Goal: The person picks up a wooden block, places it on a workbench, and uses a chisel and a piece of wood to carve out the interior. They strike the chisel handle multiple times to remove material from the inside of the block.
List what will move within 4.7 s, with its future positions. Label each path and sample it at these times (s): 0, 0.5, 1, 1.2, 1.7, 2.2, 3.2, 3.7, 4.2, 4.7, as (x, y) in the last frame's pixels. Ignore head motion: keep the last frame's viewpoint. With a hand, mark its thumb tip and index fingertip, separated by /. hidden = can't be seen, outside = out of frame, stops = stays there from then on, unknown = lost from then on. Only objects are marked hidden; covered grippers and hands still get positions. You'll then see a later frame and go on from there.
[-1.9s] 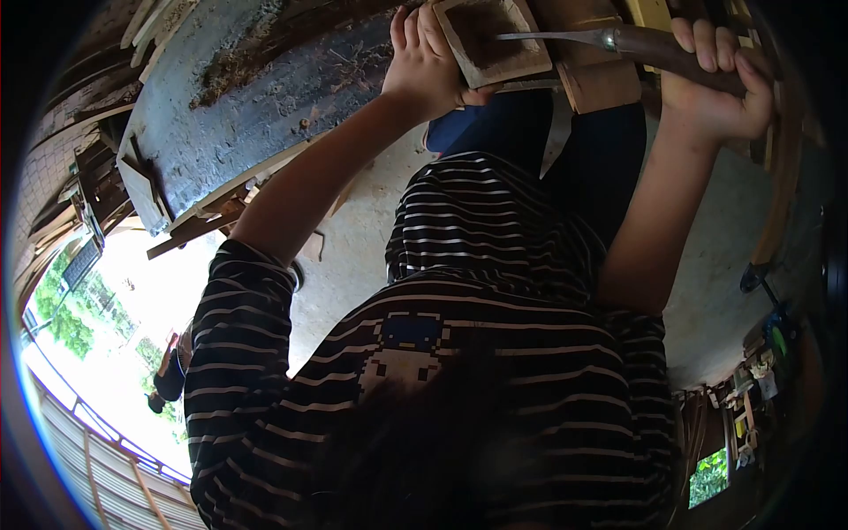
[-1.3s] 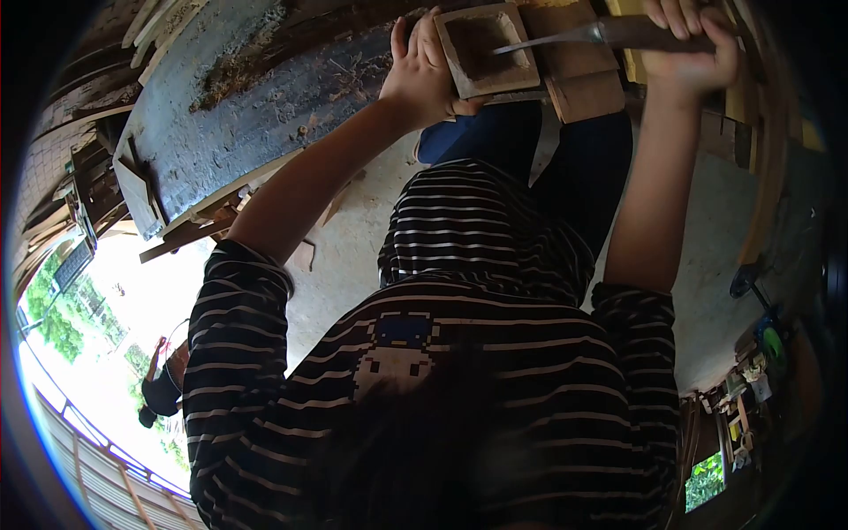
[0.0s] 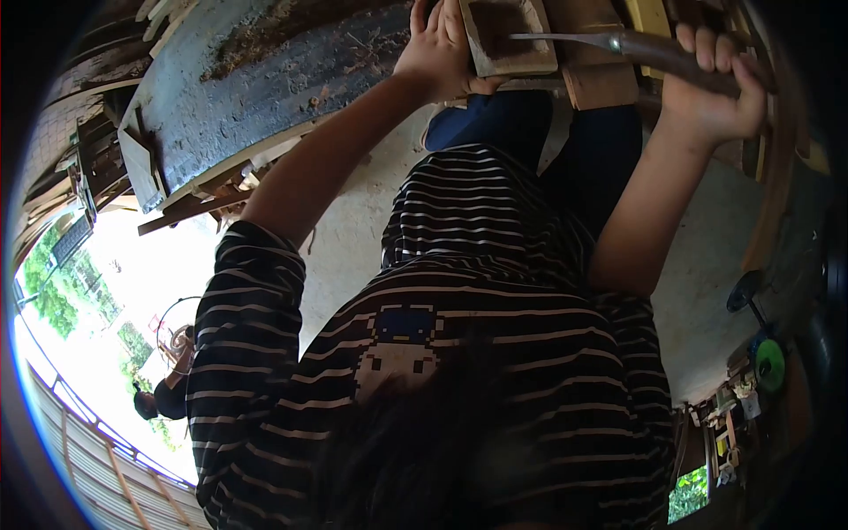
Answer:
small hollowed square wooden block: (507, 34) outside outside outside (489, 30) (492, 41) stops
chisel with dark brown wooden handle: (639, 46) (705, 270) (667, 250) (667, 250) (666, 237) (698, 160) (525, 194) (489, 175) (503, 88) (487, 34)
left hand: (499, 96)/outside (430, 22)/outside (381, 18)/(414, 28) (405, 17)/outside (498, 80)/(424, 6) (464, 88)/outside (546, 212)/(539, 179) (509, 189)/(505, 172) (526, 110)/(523, 91) (513, 56)/(506, 52)
right hand: (745, 77)/(741, 76) (721, 310)/(719, 306) (685, 283)/(685, 278) (690, 284)/(690, 278) (700, 284)/(696, 270) (794, 253)/(781, 243) (735, 390)/(720, 234) (649, 56)/(680, 51) (775, 149)/(791, 158) (765, 157)/(786, 171)

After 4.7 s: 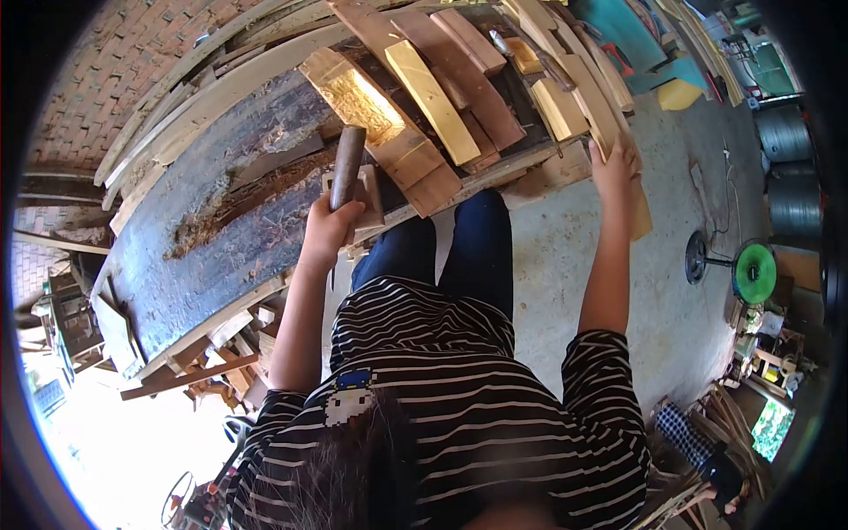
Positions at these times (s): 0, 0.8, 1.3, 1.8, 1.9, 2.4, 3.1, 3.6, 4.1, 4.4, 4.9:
chisel with dark brown wooden handle: (341, 196) (340, 199) (340, 202) (344, 206) (348, 206) (415, 277) (454, 273) (447, 274) (449, 275) (448, 274) (458, 264)
left hand: (359, 203)/(357, 202) (362, 206)/(361, 204) (353, 210)/(353, 203) (358, 212)/(354, 200) (362, 212)/(352, 200) (423, 286)/(415, 260) outside outside (333, 517)/outside (356, 519)/outside (454, 295)/(446, 244)
right hand: (590, 144)/(618, 135) (452, 149)/(464, 121) (443, 174)/(443, 142) (444, 200)/(455, 172) (440, 215)/(451, 188) (425, 275)/(421, 241) (492, 248)/(471, 253) (487, 247)/(465, 254) (484, 250)/(465, 255) (481, 250)/(462, 255) (473, 275)/(458, 244)

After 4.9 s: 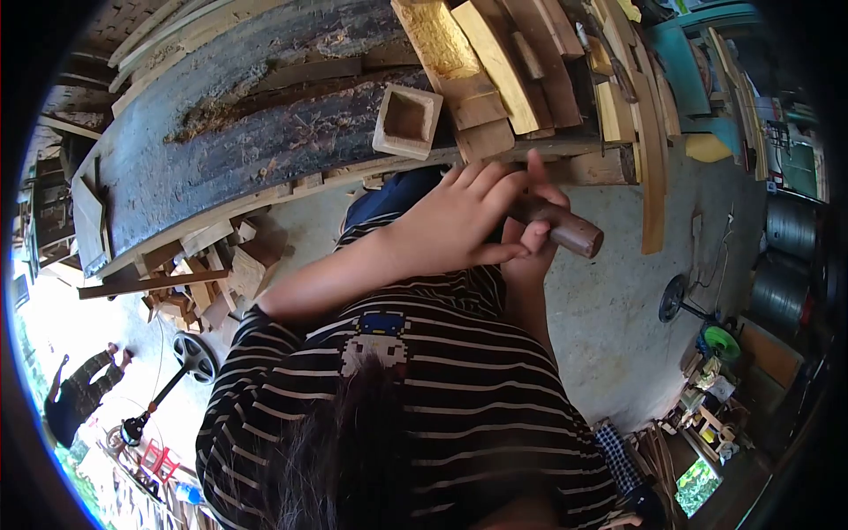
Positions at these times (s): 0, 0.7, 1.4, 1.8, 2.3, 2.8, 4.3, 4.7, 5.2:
chisel with dark brown wooden handle: (527, 209) (411, 179) (412, 166) (371, 83) (423, 50) (428, 34) (537, 109) stops
yellow wooden stick: (498, 65) (497, 65) (545, 92) (522, 126) (523, 126) (521, 126) (518, 78) stops
left hand: (517, 238)/(529, 184) (402, 190)/(421, 178) (419, 191)/(429, 166) (414, 99)/(398, 78) (456, 51)/(447, 44) (466, 36)/(455, 43) (563, 118)/(563, 96) stops
right hand: (538, 225)/(525, 192) (515, 112)/(531, 106) (558, 155)/(587, 142) (514, 163)/(525, 150) stops

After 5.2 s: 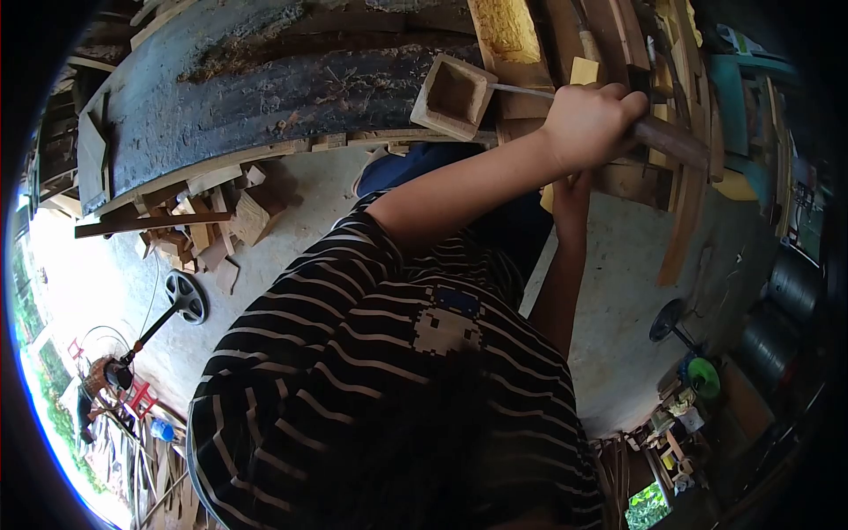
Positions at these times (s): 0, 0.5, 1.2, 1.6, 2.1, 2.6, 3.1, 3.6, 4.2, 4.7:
chisel with dark brown wooden handle: (603, 115) (602, 114) (603, 98) (597, 78) (594, 76) (601, 106) (595, 95) (599, 95) (601, 94) (598, 78)
yellow wooden stick: (583, 76) (580, 76) (744, 189) (761, 182) (768, 147) (806, 254) (812, 276) (807, 258) (808, 246) (781, 191)
left hand: (628, 134)/(632, 111) (630, 135)/(632, 109) (633, 120)/(627, 92) (630, 94)/(615, 67) (622, 89)/(606, 64) (630, 127)/(625, 95) (623, 117)/(624, 84) (626, 115)/(626, 80) (625, 114)/(628, 78) (628, 98)/(626, 64)
right hand: (555, 164)/(567, 155) (554, 168)/(566, 154) (704, 218)/(706, 196) (719, 269)/(730, 229) (733, 234)/(753, 196) (791, 285)/(798, 243) (789, 307)/(800, 272) (779, 296)/(795, 264) (770, 295)/(787, 264) (757, 264)/(754, 232)

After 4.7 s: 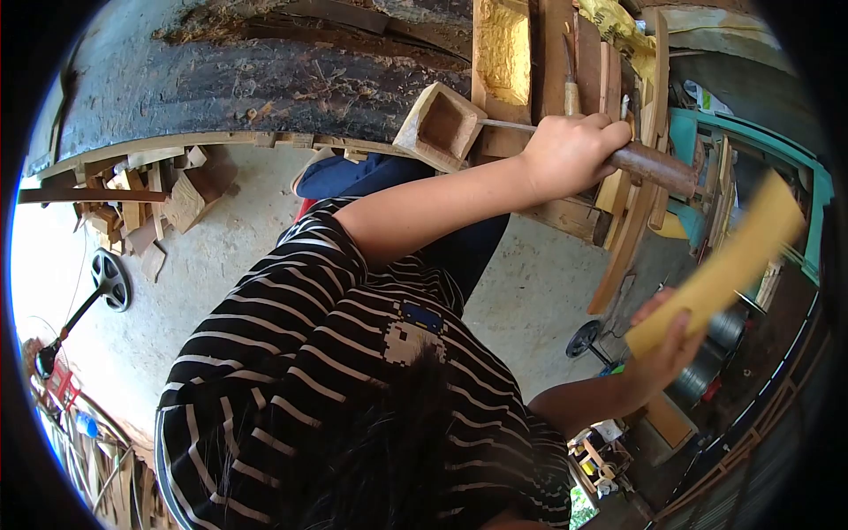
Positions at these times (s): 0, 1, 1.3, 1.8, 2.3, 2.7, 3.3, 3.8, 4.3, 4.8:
chisel with dark brown wooden handle: (588, 144) (588, 156) (588, 156) (587, 156) (568, 127) (586, 168) (586, 163) (589, 158) (589, 155) (566, 140)
yellow wooden stick: (723, 268) (731, 306) (729, 299) (745, 318) (736, 281) (727, 287) (737, 303) (742, 306) (695, 268) (719, 290)
left hand: (609, 167)/(618, 140) (602, 181)/(618, 152) (601, 182)/(616, 152) (599, 179)/(616, 153) (585, 142)/(587, 115) (600, 188)/(615, 160) (598, 184)/(615, 155) (606, 178)/(615, 150) (607, 175)/(614, 147) (583, 159)/(589, 131)
right hand: (693, 319)/(694, 294) (704, 339)/(709, 312) (701, 335)/(708, 307) (712, 344)/(717, 315) (699, 318)/(715, 291) (694, 332)/(708, 300) (703, 344)/(718, 314) (710, 345)/(725, 315) (668, 334)/(693, 299) (659, 343)/(699, 308)

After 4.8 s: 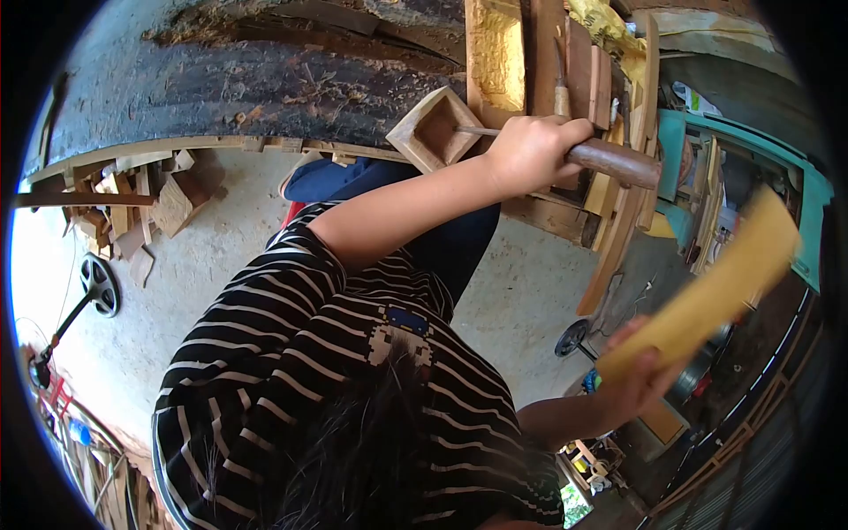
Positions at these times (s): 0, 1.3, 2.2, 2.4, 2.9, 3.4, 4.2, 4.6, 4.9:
chisel with dark brown wooden handle: (558, 146) (576, 184) (572, 217) (560, 225) (548, 203) (540, 181) (550, 182) (551, 165) (550, 171)
yellow wooden stick: (709, 294) (719, 324) (701, 361) (694, 364) (689, 371) (698, 363) (672, 279) (691, 290) (707, 327)
left hand: (574, 165)/(580, 137) (590, 204)/(604, 178) (589, 240)/(603, 209) (576, 251)/(589, 225) (567, 223)/(574, 194) (564, 198)/(571, 168) (570, 194)/(576, 166) (570, 184)/(573, 153) (569, 188)/(571, 159)
right hand: (650, 347)/(689, 311) (682, 361)/(703, 340) (654, 387)/(679, 344) (655, 393)/(677, 355) (640, 402)/(671, 357) (648, 397)/(677, 349) (618, 342)/(663, 306) (633, 353)/(676, 314) (642, 364)/(684, 328)

